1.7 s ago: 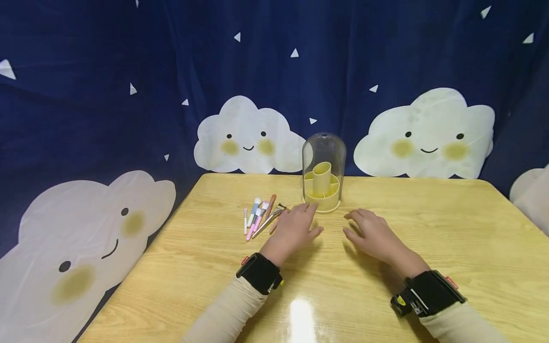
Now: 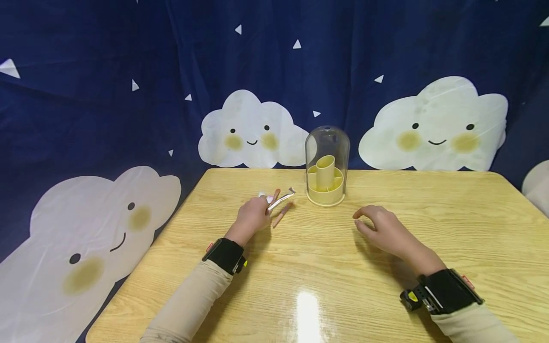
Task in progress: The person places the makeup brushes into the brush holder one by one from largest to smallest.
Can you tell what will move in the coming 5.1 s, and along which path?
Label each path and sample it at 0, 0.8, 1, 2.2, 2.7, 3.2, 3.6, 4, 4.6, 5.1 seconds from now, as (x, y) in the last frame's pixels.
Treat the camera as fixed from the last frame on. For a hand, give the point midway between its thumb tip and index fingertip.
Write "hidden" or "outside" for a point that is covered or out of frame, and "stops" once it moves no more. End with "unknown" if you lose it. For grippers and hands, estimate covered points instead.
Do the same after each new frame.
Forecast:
wide metallic makeup brush: (279, 201) (321, 179) (330, 175) (342, 164) (345, 155) (345, 150) (347, 148) (348, 145) (339, 140) (329, 141)
left hand: (269, 213) (318, 199) (327, 198) (335, 200) (333, 204) (333, 205) (332, 204) (332, 206) stops
right hand: (356, 220) (340, 197) (336, 187) (345, 171) (350, 161) (351, 159) (354, 158) (354, 155) (349, 152) (339, 154)

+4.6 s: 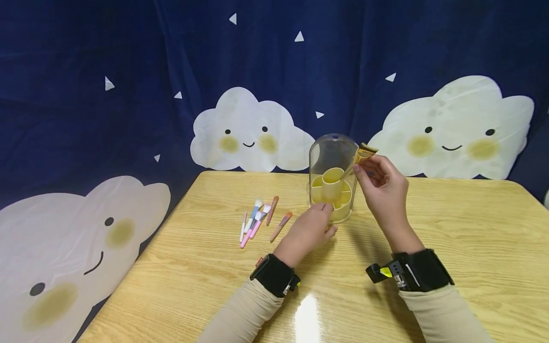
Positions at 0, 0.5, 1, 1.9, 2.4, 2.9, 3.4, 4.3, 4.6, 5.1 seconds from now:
wide metallic makeup brush: (355, 162) (342, 162) (342, 164) (339, 168) (339, 169) (338, 169) (335, 172) (335, 173) (335, 173) (328, 175)
right hand: (358, 161) (346, 163) (343, 166) (342, 171) stops

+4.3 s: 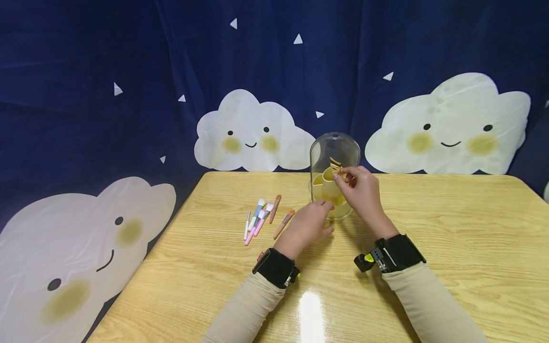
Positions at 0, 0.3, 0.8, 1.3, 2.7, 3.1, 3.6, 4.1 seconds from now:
left hand: (335, 218) (335, 217) (335, 218) (335, 218) (293, 203) (254, 206) (256, 217) (254, 223)
right hand: (340, 175) (340, 175) (341, 173) (345, 171) (347, 204) (351, 216) (353, 223) (355, 226)

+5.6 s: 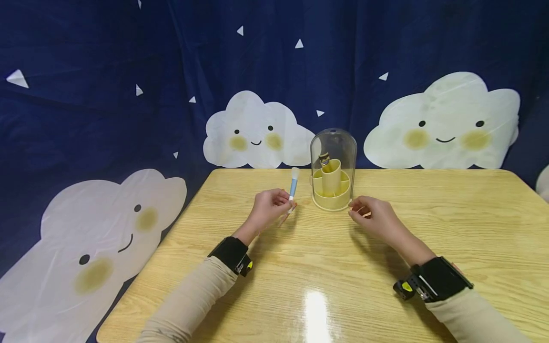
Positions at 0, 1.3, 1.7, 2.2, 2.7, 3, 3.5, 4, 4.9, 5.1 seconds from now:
blue-handled makeup brush: (293, 189) (336, 185) (340, 187) (344, 186) (372, 164) (375, 163) (373, 164) (368, 168) stops
left hand: (294, 202) (335, 201) (337, 204) (340, 206) (343, 208) (344, 198) (347, 195) (345, 196) (330, 200) (327, 200)
right hand: (351, 210) (336, 191) (337, 192) (344, 189) (370, 169) (374, 168) (372, 169) (367, 172) stops

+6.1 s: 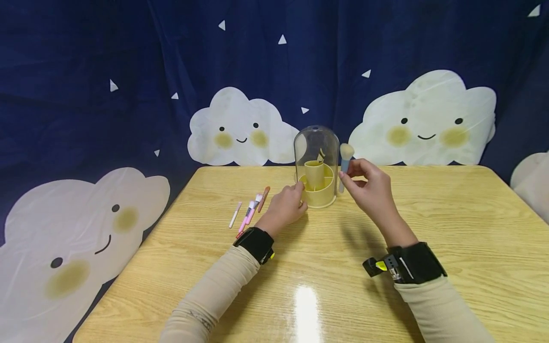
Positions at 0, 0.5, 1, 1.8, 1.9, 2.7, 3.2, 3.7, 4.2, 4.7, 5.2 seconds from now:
blue-handled makeup brush: (344, 167) (343, 169) (342, 170) (340, 171) (340, 171) (339, 173) (339, 174) (338, 174) (342, 174) (333, 162) (330, 167)
right hand: (345, 172) (344, 173) (343, 175) (342, 177) (341, 177) (340, 178) (340, 178) (340, 178) (342, 178) (335, 166) (332, 171)

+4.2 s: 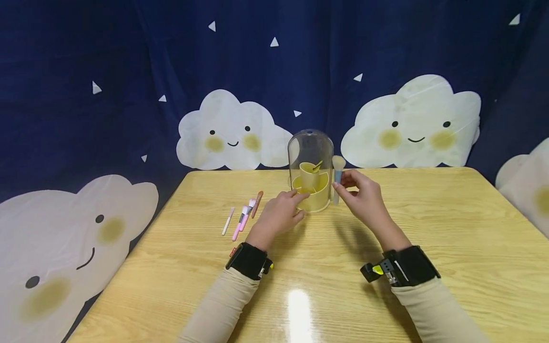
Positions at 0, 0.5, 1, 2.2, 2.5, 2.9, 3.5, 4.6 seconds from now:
blue-handled makeup brush: (337, 177) (328, 165) (325, 171) (323, 179) stops
left hand: (309, 203) (310, 203) (309, 204) (309, 204) (311, 204) (313, 204) (310, 206) (286, 203)
right hand: (337, 182) (330, 169) (327, 174) (329, 183) (329, 186) (327, 194) stops

